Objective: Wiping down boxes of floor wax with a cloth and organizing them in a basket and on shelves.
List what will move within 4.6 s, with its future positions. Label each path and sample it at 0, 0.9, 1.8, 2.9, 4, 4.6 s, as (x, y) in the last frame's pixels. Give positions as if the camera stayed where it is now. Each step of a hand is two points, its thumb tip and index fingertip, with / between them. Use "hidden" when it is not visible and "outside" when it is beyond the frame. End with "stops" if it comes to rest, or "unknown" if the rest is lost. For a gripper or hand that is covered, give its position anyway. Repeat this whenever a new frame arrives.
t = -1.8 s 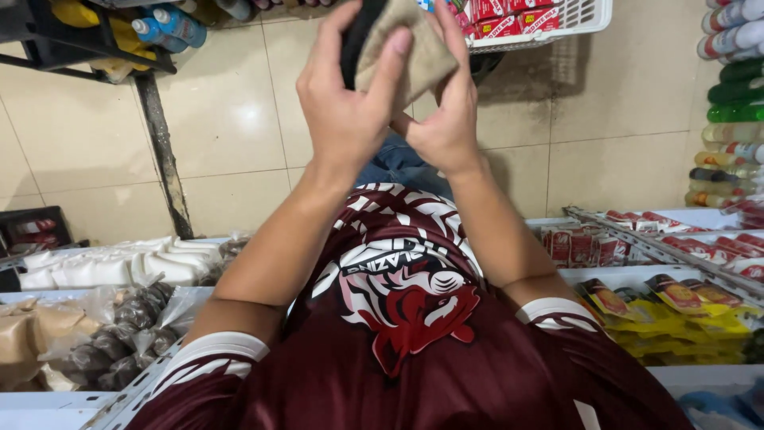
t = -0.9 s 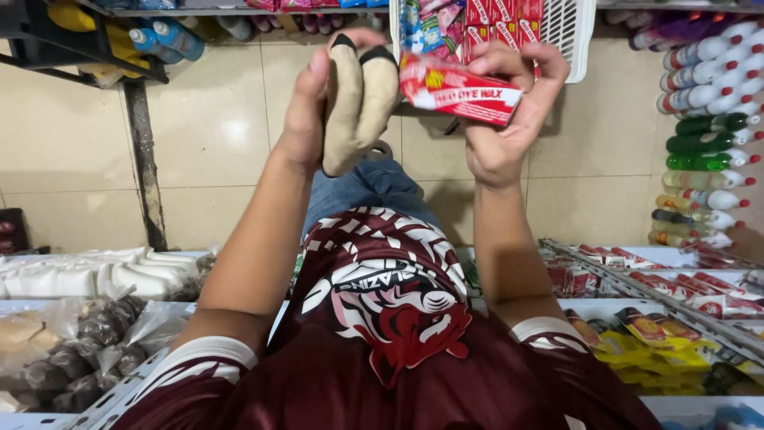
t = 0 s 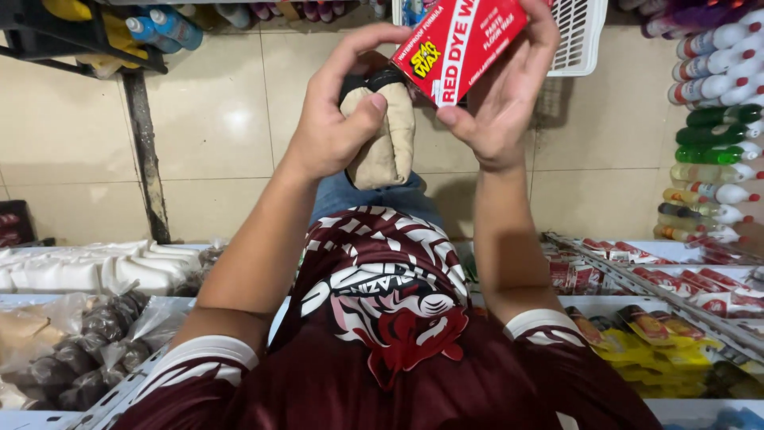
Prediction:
beige cloth with black trim: (380, 134) outside hidden outside hidden (366, 209)
red floor wax box: (460, 45) outside outside outside outside hidden
left hand: (385, 105)/(401, 37) outside outside outside outside (362, 174)/(372, 177)
right hand: (443, 108)/(530, 2) (395, 131)/(397, 87) (396, 168)/(383, 149) (387, 176)/(369, 166) (462, 109)/(454, 110) (513, 60)/(511, 44)

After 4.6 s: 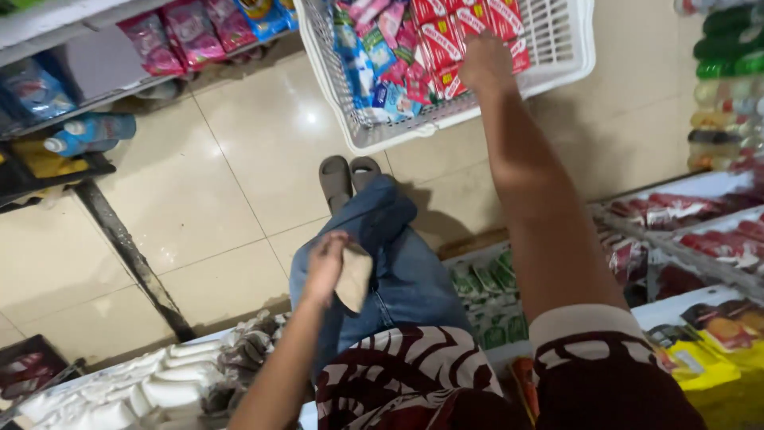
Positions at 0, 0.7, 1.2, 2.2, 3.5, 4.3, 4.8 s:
beige cloth with black trim: (353, 277) (357, 302) (357, 295) (352, 315) outside (338, 410) outside
red floor wax box: (457, 80) (454, 106) (446, 70) (420, 160) (376, 367) (387, 364) (391, 331)
left hand: (339, 241)/(351, 239) (350, 267)/(361, 268) (351, 260)/(361, 260) (332, 295)/(339, 271) outside (363, 384)/(274, 388) outside/(334, 425)
right hand: (478, 64)/(471, 46) (447, 108)/(451, 77) (434, 102)/(440, 72) (439, 169)/(485, 115) (400, 335)/(351, 338) (402, 334)/(339, 303) (431, 301)/(356, 266)

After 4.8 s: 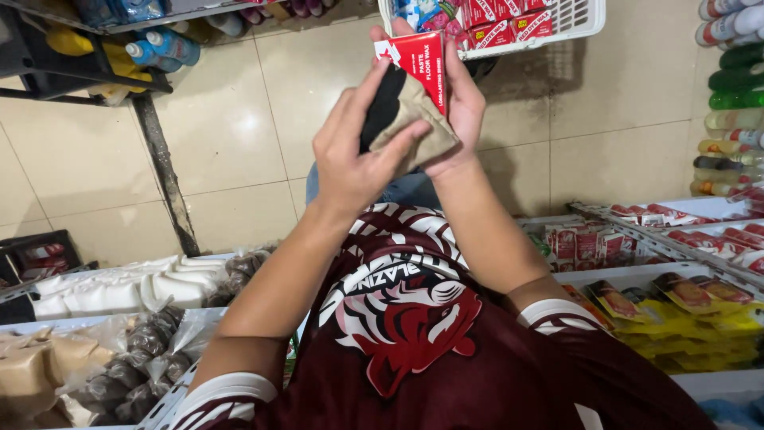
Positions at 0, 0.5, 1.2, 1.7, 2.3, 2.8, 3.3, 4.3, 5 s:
beige cloth with black trim: (406, 119) (392, 86) (415, 110) (386, 89) (399, 98) (357, 71) (344, 61) (367, 64) (341, 46)
red floor wax box: (417, 78) (418, 75) (432, 76) (422, 97) (417, 81) (405, 114) (397, 117) (408, 94) (395, 116)
left hand: (427, 126)/(381, 63) (409, 84)/(351, 21) (437, 120)/(391, 56) (396, 86)/(341, 27) (409, 105)/(360, 41) (366, 61)/(305, 2) (352, 47)/outside (384, 59)/outside (360, 39)/outside
right hand: (450, 50)/(396, 25) (442, 52)/(388, 30) (462, 51)/(407, 20) (444, 63)/(397, 42) (443, 60)/(396, 33) (427, 67)/(397, 60) (419, 67)/(389, 56) (430, 51)/(383, 25) (406, 82)/(388, 33)

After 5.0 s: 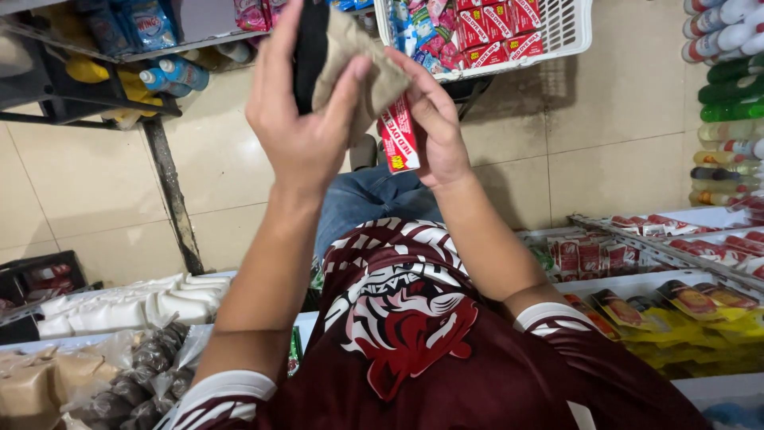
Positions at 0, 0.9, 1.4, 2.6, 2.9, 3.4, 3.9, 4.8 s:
beige cloth with black trim: (349, 66) (373, 98) (361, 96) (370, 80) (390, 96) (415, 130) (364, 89) (385, 130)
red floor wax box: (399, 129) (411, 82) (409, 91) (409, 118) (422, 104) (413, 87) (407, 131) (406, 97)
left hand: (366, 59)/(299, 4) (390, 93)/(336, 38) (376, 85)/(316, 37) (386, 77)/(326, 21) (412, 92)/(357, 33) (437, 134)/(390, 73) (382, 81)/(316, 31) (401, 130)/(351, 79)
right hand: (409, 98)/(392, 53) (425, 68)/(405, 62) (438, 68)/(417, 20) (435, 92)/(402, 73) (445, 86)/(408, 58) (448, 81)/(412, 41) (433, 101)/(402, 82) (435, 90)/(403, 84)

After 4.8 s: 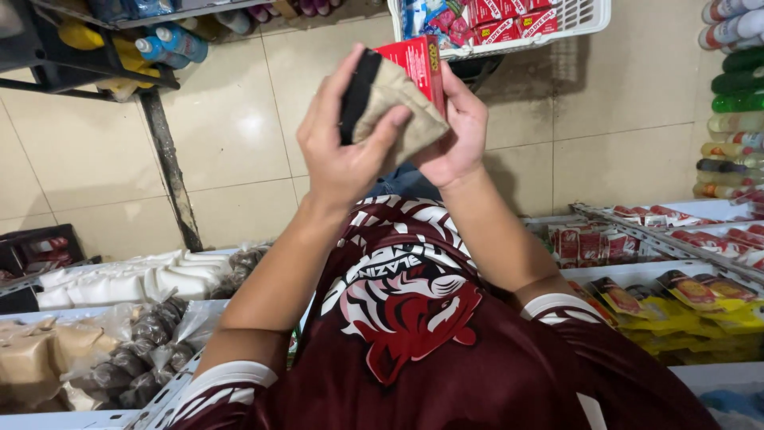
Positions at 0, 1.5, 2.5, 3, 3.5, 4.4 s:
beige cloth with black trim: (392, 107) (400, 75) (331, 60) (355, 77) (342, 63) (341, 97)
red floor wax box: (414, 74) (405, 136) (400, 120) (400, 138) (389, 127) (407, 102)
left hand: (408, 109)/(358, 50) (414, 94)/(383, 12) (342, 23)/outside (400, 91)/(338, 7) (389, 68)/(309, 1) (357, 92)/(306, 27)
right hand: (445, 68)/(412, 60) (429, 76)/(407, 36) (407, 166)/(401, 82) (401, 168)/(396, 71) (394, 171)/(382, 74) (381, 139)/(394, 57)

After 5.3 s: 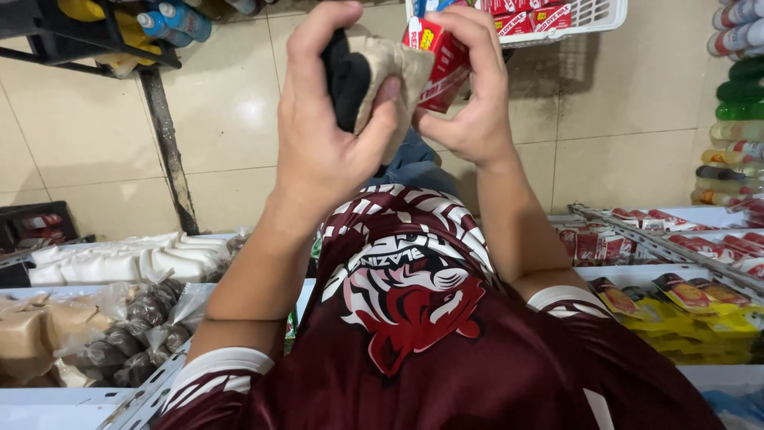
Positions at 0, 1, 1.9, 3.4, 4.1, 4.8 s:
beige cloth with black trim: (376, 81) (364, 64) (384, 109) (388, 50) (378, 50) (388, 46)
red floor wax box: (437, 64) (432, 53) (434, 36) (406, 111) (412, 101) (416, 109)
left hand: (390, 91)/(347, 9) (392, 58)/(321, 22) (407, 110)/(352, 81) (394, 36)/(362, 3) (377, 20)/outside (400, 53)/(361, 2)
right hand: (410, 110)/(427, 22) (454, 48)/(399, 40) (477, 28)/(429, 9) (439, 51)/(401, 44) (439, 36)/(395, 25) (439, 40)/(397, 39)

